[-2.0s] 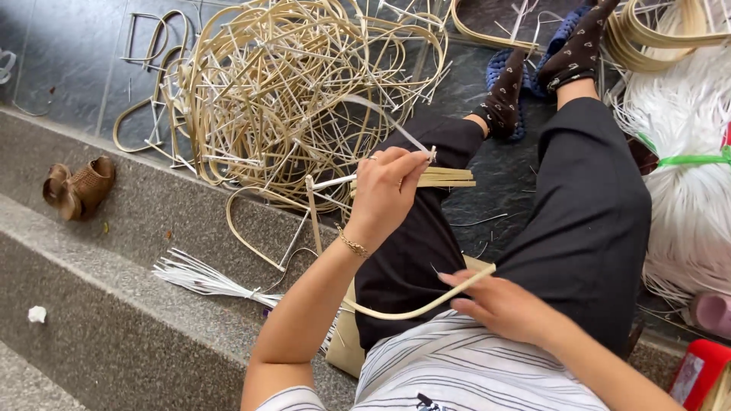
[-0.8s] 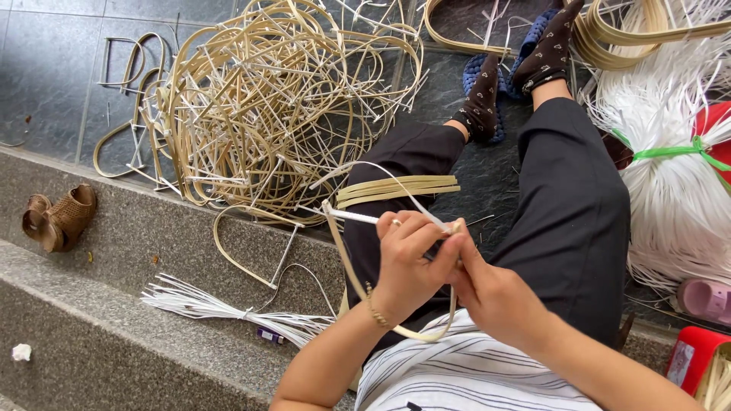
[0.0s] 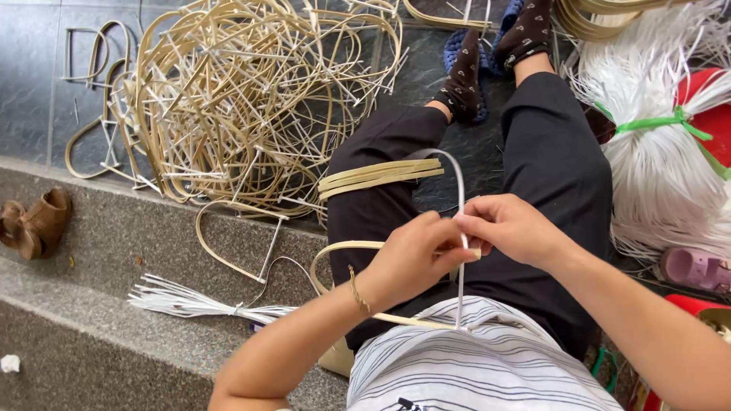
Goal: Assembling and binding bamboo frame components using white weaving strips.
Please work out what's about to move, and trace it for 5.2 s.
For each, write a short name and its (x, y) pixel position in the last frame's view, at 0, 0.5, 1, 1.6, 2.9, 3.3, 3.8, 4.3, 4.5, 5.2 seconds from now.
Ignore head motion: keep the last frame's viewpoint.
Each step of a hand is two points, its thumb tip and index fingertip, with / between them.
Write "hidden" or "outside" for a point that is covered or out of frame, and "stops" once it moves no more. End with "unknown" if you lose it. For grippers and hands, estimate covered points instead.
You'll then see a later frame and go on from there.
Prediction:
curved bamboo frame with white-wrapped crossbar: (343, 285) (350, 286) (348, 280) (354, 273) (350, 277) (349, 275) (345, 274) (343, 279) stops
short white weaving strip: (459, 183) (453, 324) (454, 194) (490, 276) (486, 217) (473, 240) (481, 264) (480, 243) (481, 240) (467, 248)
left hand: (471, 258)/(458, 251) (446, 248)/(455, 236) (462, 249)/(470, 244) (478, 252)/(468, 238) (478, 271)/(470, 266) (474, 266)/(464, 260) (469, 263)/(460, 257) (472, 264)/(457, 260) (463, 261)/(468, 242) (450, 245)/(464, 237)
right hand: (460, 219)/(460, 234) (464, 302)/(451, 279) (471, 222)/(461, 245) (503, 286)/(484, 262) (487, 241)/(462, 242) (488, 233)/(471, 223) (481, 250)/(486, 232) (467, 237)/(464, 246) (477, 217)/(479, 214) (459, 255)/(462, 270)

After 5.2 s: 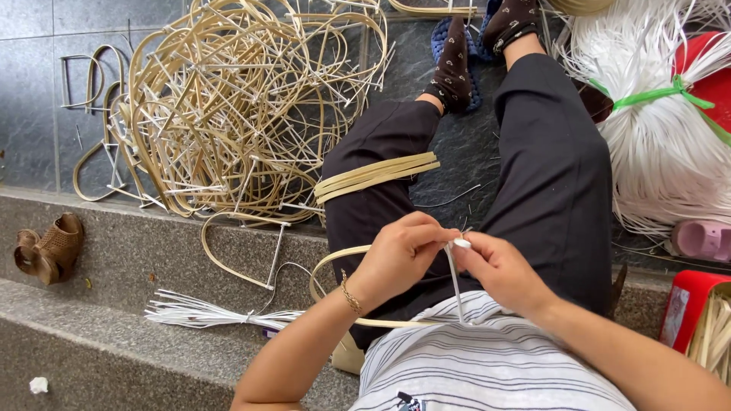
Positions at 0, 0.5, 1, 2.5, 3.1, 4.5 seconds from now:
curved bamboo frame with white-wrapped crossbar: (340, 288) (349, 309) (499, 156) hidden hidden hidden
short white weaving strip: (461, 244) (438, 264) (419, 154) hidden hidden hidden
green-handled scissors: (616, 349) (616, 349) (596, 316) (609, 316) hidden (614, 326)
left hand: (443, 244)/(456, 235) (423, 243)/(437, 223) (364, 151)/(368, 145) (226, 159)/(211, 155) (342, 180)/(336, 179) (352, 190)/(360, 172)
right hand: (455, 252)/(459, 266) (601, 243)/(587, 240) (577, 341)/(612, 314) (601, 308)/(639, 291) (631, 232)/(657, 210) outside

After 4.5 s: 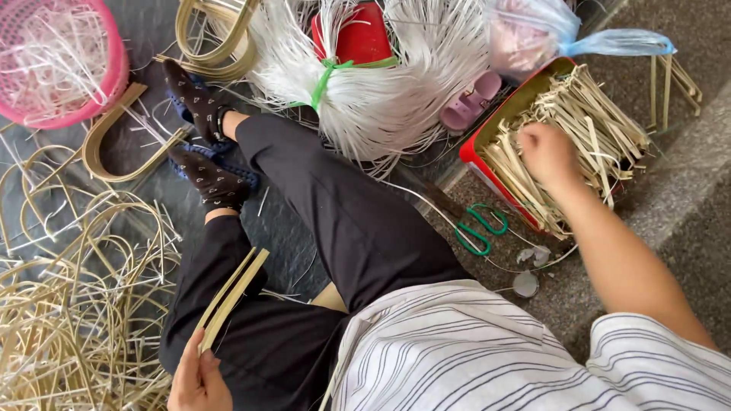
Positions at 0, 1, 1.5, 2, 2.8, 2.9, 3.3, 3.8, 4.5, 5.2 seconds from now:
short bamboo stick with bent ends: hidden hidden (415, 136) (228, 273) (232, 329) (238, 330) (260, 329) (282, 327) (296, 343) (299, 356)
left hand: (203, 351)/(195, 330) (205, 348)/(195, 329) (210, 363)/(194, 353) (272, 375)/(246, 361) (233, 353)/(194, 336) (234, 356)/(202, 336) (233, 366)/(214, 347) (149, 374)/(138, 354) (180, 358)/(165, 338) (258, 350)/(253, 338)
right hand: (521, 137)/(518, 141) (598, 157)/(602, 156) (420, 115)/(407, 120) (211, 241)/(212, 262) (262, 341)/(262, 332) (264, 340)/(269, 331) (278, 336)/(278, 327) (270, 312)/(279, 323) (278, 342)/(296, 345) (288, 343)/(295, 346)

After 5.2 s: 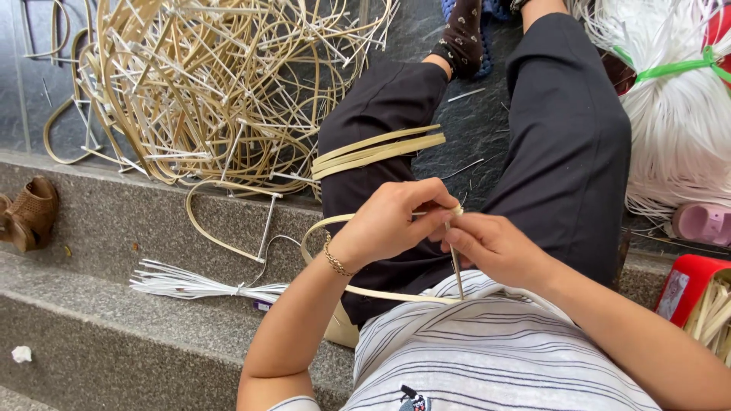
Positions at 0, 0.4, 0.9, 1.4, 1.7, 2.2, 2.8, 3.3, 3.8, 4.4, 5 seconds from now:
long curved bamboo strip: (305, 249) (306, 247) (306, 245) (334, 228) (335, 231) (331, 231) (323, 238) (308, 260) (309, 252) (298, 250) (302, 250)
short bamboo stick with bent ends: (455, 253) (456, 253) (459, 253) (463, 255) (456, 255) (453, 254) (458, 266) (438, 272) (441, 263) (446, 261) (452, 263)
long white weaving strip: hidden hidden hidden hidden hidden (637, 144) (511, 140) (560, 142) (623, 156) (478, 200) (480, 216)
left hand: (447, 219)/(450, 206) (453, 216)/(457, 208) (459, 215)/(464, 207) (449, 216)/(451, 208) (441, 212)/(442, 205) (438, 211)/(439, 202) (443, 231)/(448, 222) (411, 239)/(410, 233) (417, 218)/(416, 211) (451, 219)/(449, 206) (459, 223)/(457, 211)
right hand: (447, 234)/(437, 239) (471, 223)/(469, 212) (470, 220)/(470, 208) (480, 207)/(479, 201) (641, 160)/(646, 158) (626, 155)/(632, 157) (458, 196)/(454, 189) (705, 92)/(700, 83) unknown

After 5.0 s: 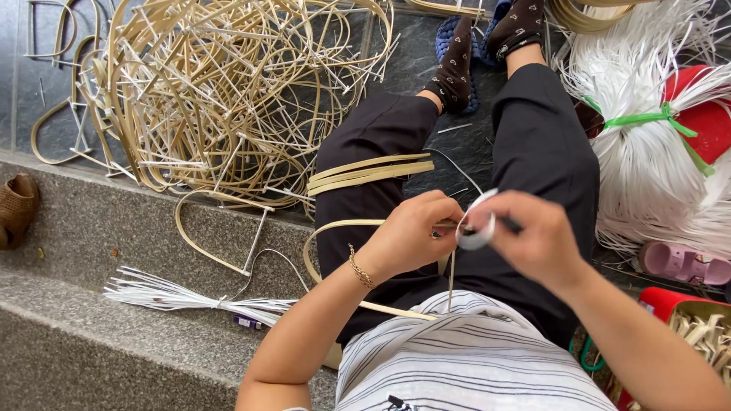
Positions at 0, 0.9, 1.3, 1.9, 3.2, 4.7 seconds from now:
long curved bamboo strip: (306, 253) (307, 253) (311, 252) (312, 249) (310, 257) (301, 276)
short bamboo stick with bent ends: (452, 272) (451, 272) (451, 272) (456, 272) (453, 270) (464, 282)
long white weaving strip: (480, 228) (470, 230) (494, 201) (495, 202) (451, 160) (476, 187)
left hand: (459, 234)/(459, 223) (457, 232)/(463, 221) (464, 234)/(460, 225) (465, 235)/(471, 225) (456, 230)/(460, 224) (462, 265)/(466, 250)
right hand: (477, 216)/(478, 210) (466, 245)/(477, 249) (484, 236)/(483, 226) (479, 236)/(477, 208) (472, 224)/(470, 227) (468, 242)/(473, 243)

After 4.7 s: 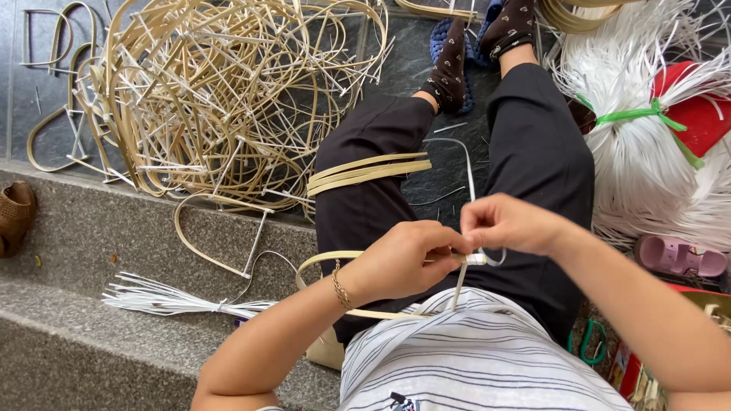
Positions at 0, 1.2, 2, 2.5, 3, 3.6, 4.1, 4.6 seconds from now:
long curved bamboo strip: (299, 277) (310, 287) (300, 283) (296, 275) (300, 275) (304, 307) (301, 322) (293, 284)
short bamboo stick with bent ends: (460, 282) (438, 264) (455, 273) (441, 273) (442, 271) (437, 254) (466, 235) (359, 112)
long white weaving strip: (471, 188) (570, 200) (485, 146) (572, 256) (572, 219) (526, 164) (511, 214) (523, 168)
left hand: (458, 265)/(462, 250) (431, 225)/(422, 225) (448, 242)/(453, 235) (433, 236)/(437, 227) (436, 240)/(439, 230) (410, 207)/(416, 212) (400, 207)/(411, 207) (311, 144)/(311, 155)

